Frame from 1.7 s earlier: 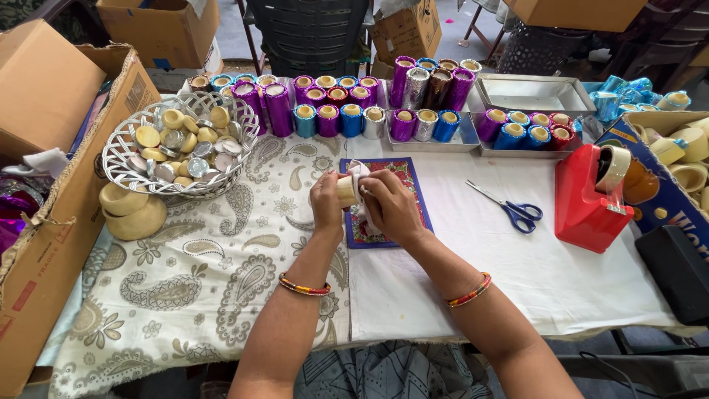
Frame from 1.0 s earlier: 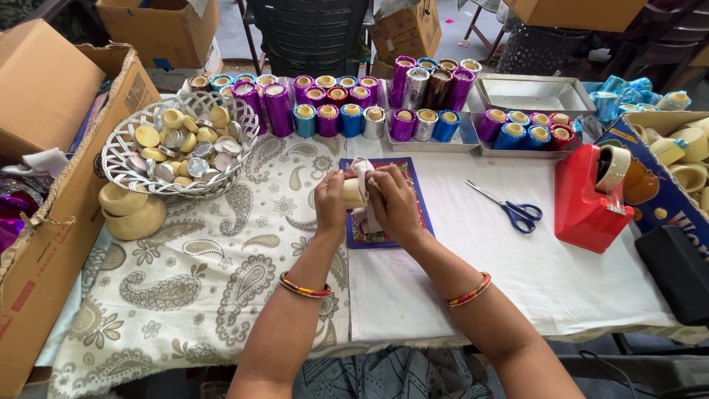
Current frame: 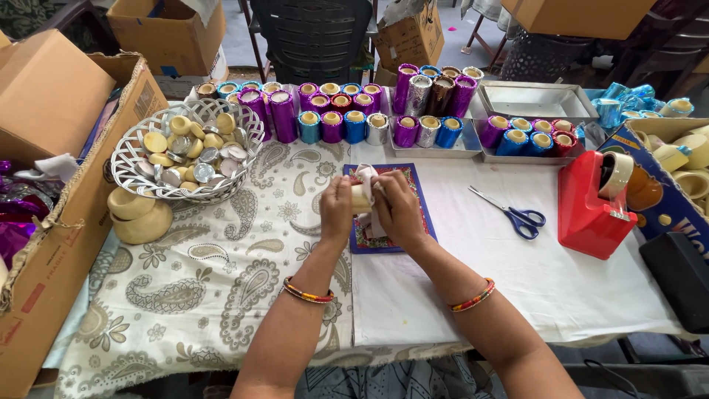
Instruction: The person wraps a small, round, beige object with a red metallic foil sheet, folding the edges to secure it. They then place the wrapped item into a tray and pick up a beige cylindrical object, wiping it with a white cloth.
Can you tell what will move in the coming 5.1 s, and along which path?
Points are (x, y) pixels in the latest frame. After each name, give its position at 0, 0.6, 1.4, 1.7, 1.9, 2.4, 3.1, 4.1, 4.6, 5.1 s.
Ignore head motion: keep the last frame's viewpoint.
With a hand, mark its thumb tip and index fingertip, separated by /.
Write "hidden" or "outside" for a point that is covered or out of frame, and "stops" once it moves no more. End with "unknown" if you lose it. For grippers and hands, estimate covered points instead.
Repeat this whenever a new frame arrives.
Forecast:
beige cylindrical piece: (359, 198) (352, 195) (359, 185) (359, 187) (354, 185) (356, 187) (354, 183) (350, 181) (353, 187) (355, 190)
left hand: (342, 178)/(357, 185) (339, 173)/(355, 182) (359, 174)/(367, 171) (356, 174)/(359, 161) (353, 171)/(358, 163) (359, 173)/(359, 167) (356, 171)/(361, 166) (340, 169)/(353, 164) stops
right hand: (373, 190)/(372, 182) (373, 188)/(372, 180) (385, 177)/(386, 172) (375, 187)/(376, 178) (366, 195)/(368, 188) (371, 188)/(372, 181) (367, 191)/(371, 185) (362, 199)/(362, 189) (361, 201)/(360, 189) (372, 188)/(371, 179)

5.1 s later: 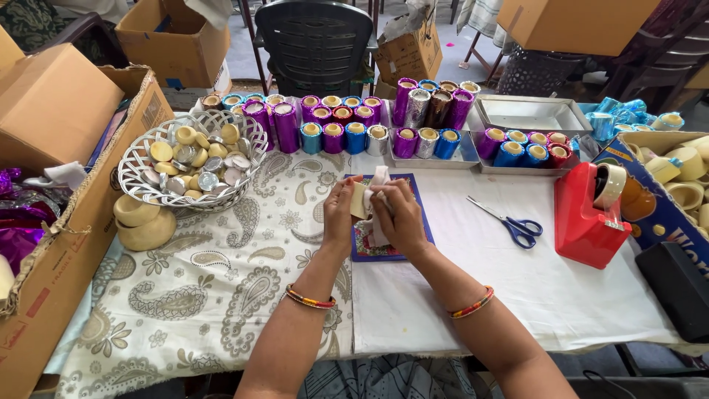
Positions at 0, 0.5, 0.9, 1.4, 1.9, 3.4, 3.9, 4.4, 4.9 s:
white cloth: (377, 203) (359, 202) (360, 201) (368, 201) (372, 203) (374, 203) (361, 203) (363, 200) (373, 204)
right hand: (375, 198)/(374, 189) (361, 212)/(358, 202) (359, 214)/(357, 203) (363, 209)/(362, 200) (372, 200)/(371, 191) (370, 202)/(370, 191) (363, 212)/(363, 201) (360, 215)/(358, 204) (367, 205)/(367, 193)

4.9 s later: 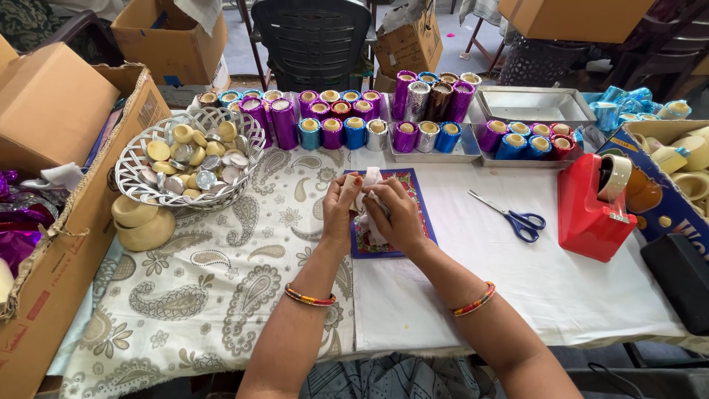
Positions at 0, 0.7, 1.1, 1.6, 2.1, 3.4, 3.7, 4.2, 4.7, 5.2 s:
left hand: (356, 179)/(355, 175) (344, 177)/(352, 175) (342, 177)/(355, 176) (338, 177)/(351, 174) (345, 176)/(355, 178) (345, 177)/(353, 180) (348, 177)/(354, 180) (345, 178)/(355, 181) (354, 178)/(358, 177) (348, 178)/(359, 180)

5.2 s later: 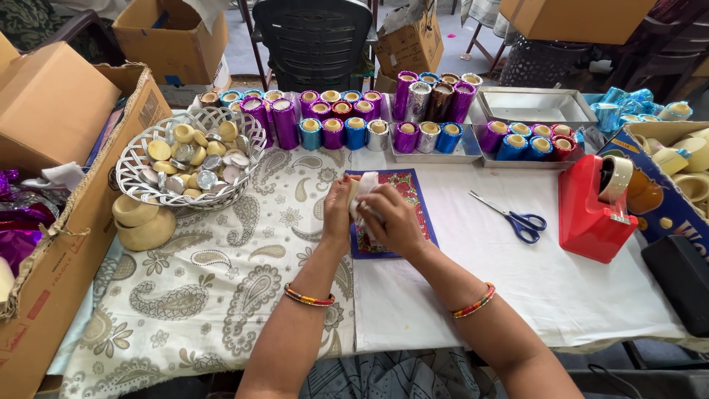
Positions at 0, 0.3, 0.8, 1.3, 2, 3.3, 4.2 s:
white cloth: (363, 198) (368, 200) (364, 198) (373, 198) (371, 200) (384, 206) (378, 220)
left hand: (348, 178)/(359, 180) (354, 179)/(357, 179) (355, 179)/(355, 177) (347, 176)/(359, 179) (352, 177)/(353, 176) (370, 207)/(371, 178) (334, 172)/(347, 182)
right hand: (365, 204)/(365, 194) (365, 200)/(365, 190) (362, 205)/(364, 197) (366, 202)/(366, 193) (363, 205)/(365, 193) (379, 191)/(382, 184) (371, 210)/(369, 196)

